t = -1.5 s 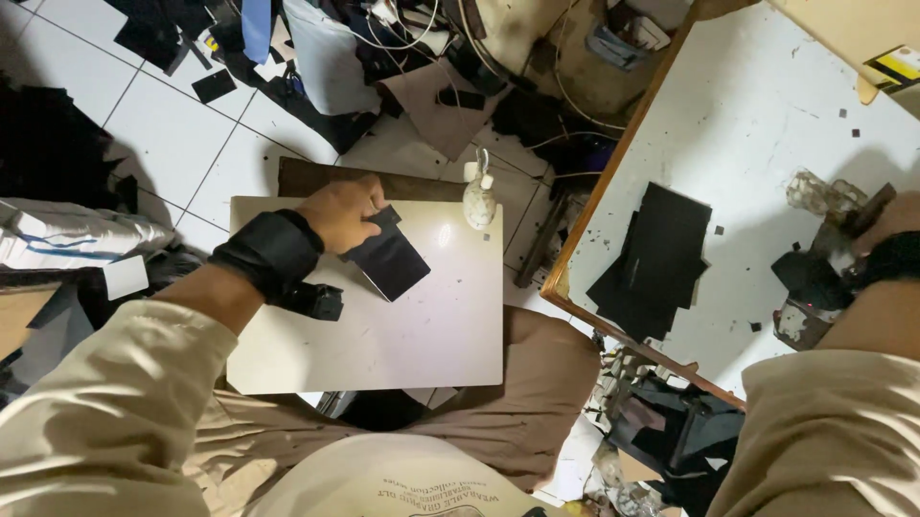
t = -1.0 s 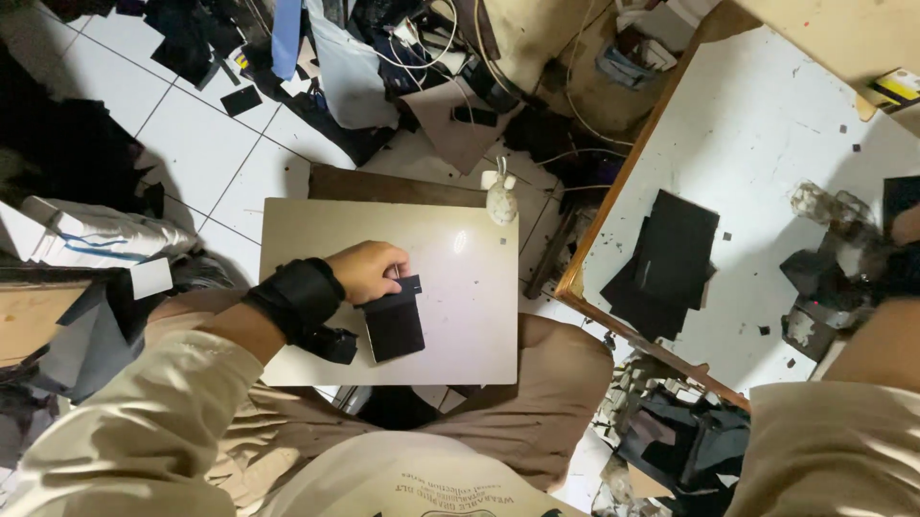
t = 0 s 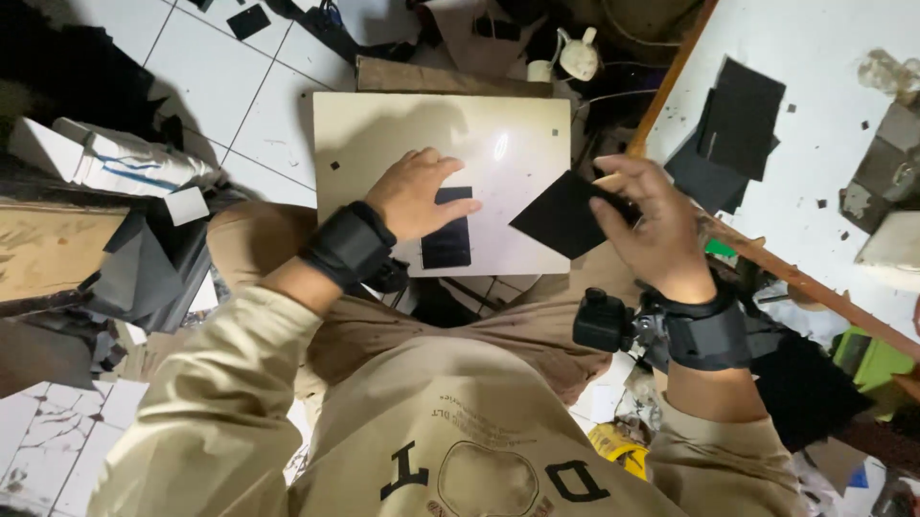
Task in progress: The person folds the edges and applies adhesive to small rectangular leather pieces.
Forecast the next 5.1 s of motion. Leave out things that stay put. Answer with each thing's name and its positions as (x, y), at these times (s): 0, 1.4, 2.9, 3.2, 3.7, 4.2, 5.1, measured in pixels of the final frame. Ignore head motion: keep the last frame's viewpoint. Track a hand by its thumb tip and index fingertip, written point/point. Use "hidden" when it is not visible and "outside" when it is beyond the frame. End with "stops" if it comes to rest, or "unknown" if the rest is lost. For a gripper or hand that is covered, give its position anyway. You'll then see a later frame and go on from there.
black rectangular leather panel: (571, 215) (455, 246) stops
left hand: (473, 205)/(457, 166) (428, 226)/(420, 242) stops
right hand: (598, 204)/(608, 161) (482, 230)/(487, 223) (481, 225)/(480, 217) (482, 226)/(480, 216) (482, 226)/(480, 216) (479, 225)/(482, 203) (480, 226)/(479, 201)

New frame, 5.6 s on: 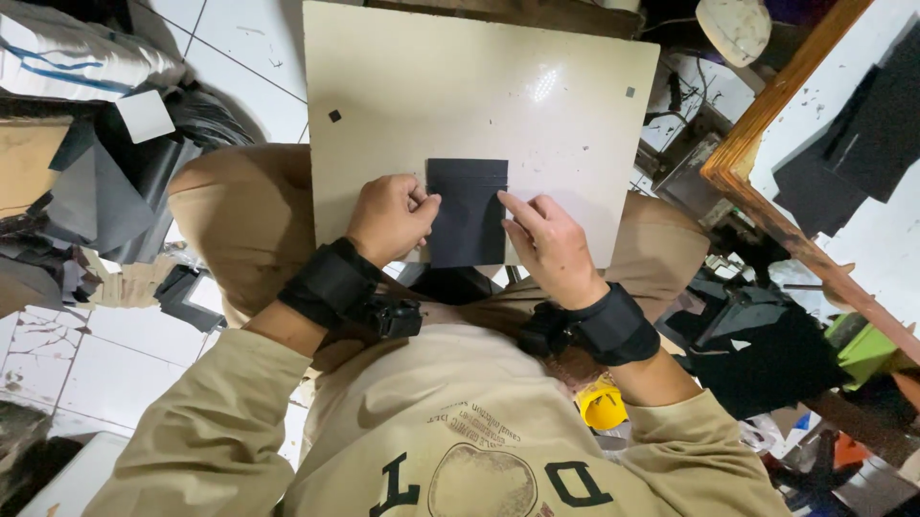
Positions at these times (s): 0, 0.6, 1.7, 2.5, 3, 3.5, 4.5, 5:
small black notched leather piece: (469, 169) (469, 169) (469, 169) (478, 160) (487, 161) (518, 182) (525, 181) (523, 211)
black rectangular leather panel: (467, 223) (471, 222) (470, 220) (473, 205) (473, 205) (500, 232) (508, 235) (513, 263)
left hand: (439, 198)/(425, 214) (436, 201)/(409, 209) (445, 221)/(445, 187) (447, 243)/(446, 165) (452, 204)/(449, 139) (477, 198)/(481, 177) (459, 198)/(467, 180) (504, 227)/(500, 197)
right hand: (509, 224)/(503, 193) (508, 227)/(500, 194) (495, 235)/(500, 193) (496, 244)/(509, 184) (506, 243)/(517, 193) (538, 217)/(535, 201) (563, 208)/(554, 197) (554, 220)/(542, 208)

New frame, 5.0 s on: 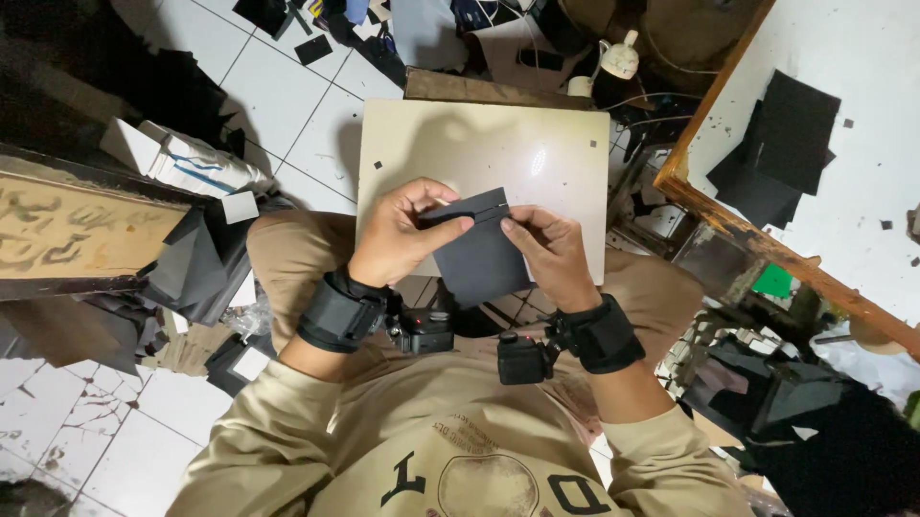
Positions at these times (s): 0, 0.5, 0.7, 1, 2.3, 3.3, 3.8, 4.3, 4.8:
small black notched leather piece: (471, 205) (472, 209) (473, 208) (472, 210) (496, 190) (489, 196) (524, 170) (705, 108) hidden
black rectangular leather panel: (480, 258) (482, 270) (483, 271) (481, 273) (487, 245) (487, 250) (511, 225) (681, 161) (727, 150)
stack of black leather pieces: (778, 149) (778, 149) (778, 149) (778, 149) (778, 149) (778, 149) (778, 149) (778, 149) (755, 109)
left hand: (465, 225)/(459, 204) (475, 224)/(472, 224) (477, 223)/(473, 227) (474, 225)/(474, 228) (455, 216)/(461, 204) (455, 217)/(457, 216) (503, 245)/(496, 194) (614, 195)/(609, 137) (721, 137)/(703, 83)
right hand: (508, 224)/(499, 217) (499, 229)/(502, 231) (500, 226)/(501, 230) (499, 227)/(500, 230) (522, 223)/(516, 209) (520, 218)/(518, 223) (527, 214)/(528, 191) (685, 180)/(711, 146) (746, 162)/(776, 137)

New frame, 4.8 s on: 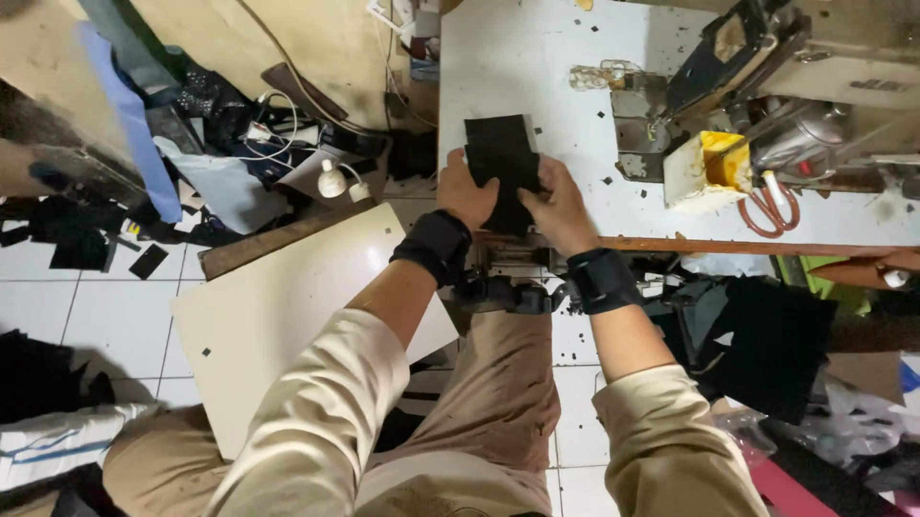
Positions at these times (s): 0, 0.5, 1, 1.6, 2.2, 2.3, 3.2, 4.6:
stack of black leather pieces: (499, 151) (496, 168) (450, 246) (260, 346) (273, 320) (274, 323) (278, 348) (249, 371)
yellow glue container with brush: (707, 169) (707, 169) (707, 169) (707, 169) (692, 161) (693, 152) (391, 281) (358, 308)
small white stick with yellow tip: (773, 187) (773, 187) (777, 174) (760, 178) (759, 136) (763, 129) (426, 229) (350, 358)
left hand: (495, 180)/(458, 148) (485, 179)/(461, 170) (432, 257)/(417, 218) (246, 369)/(219, 342) (257, 349)/(250, 327) (259, 348)/(255, 329) (307, 339)/(304, 333) (351, 378)/(349, 361)
right hand: (520, 192)/(532, 159) (523, 201)/(535, 167) (767, 202)/(771, 202) (758, 194)/(771, 185) (675, 171)/(741, 144) (686, 175)/(745, 140) (399, 286)/(415, 243) (371, 376)/(371, 359)

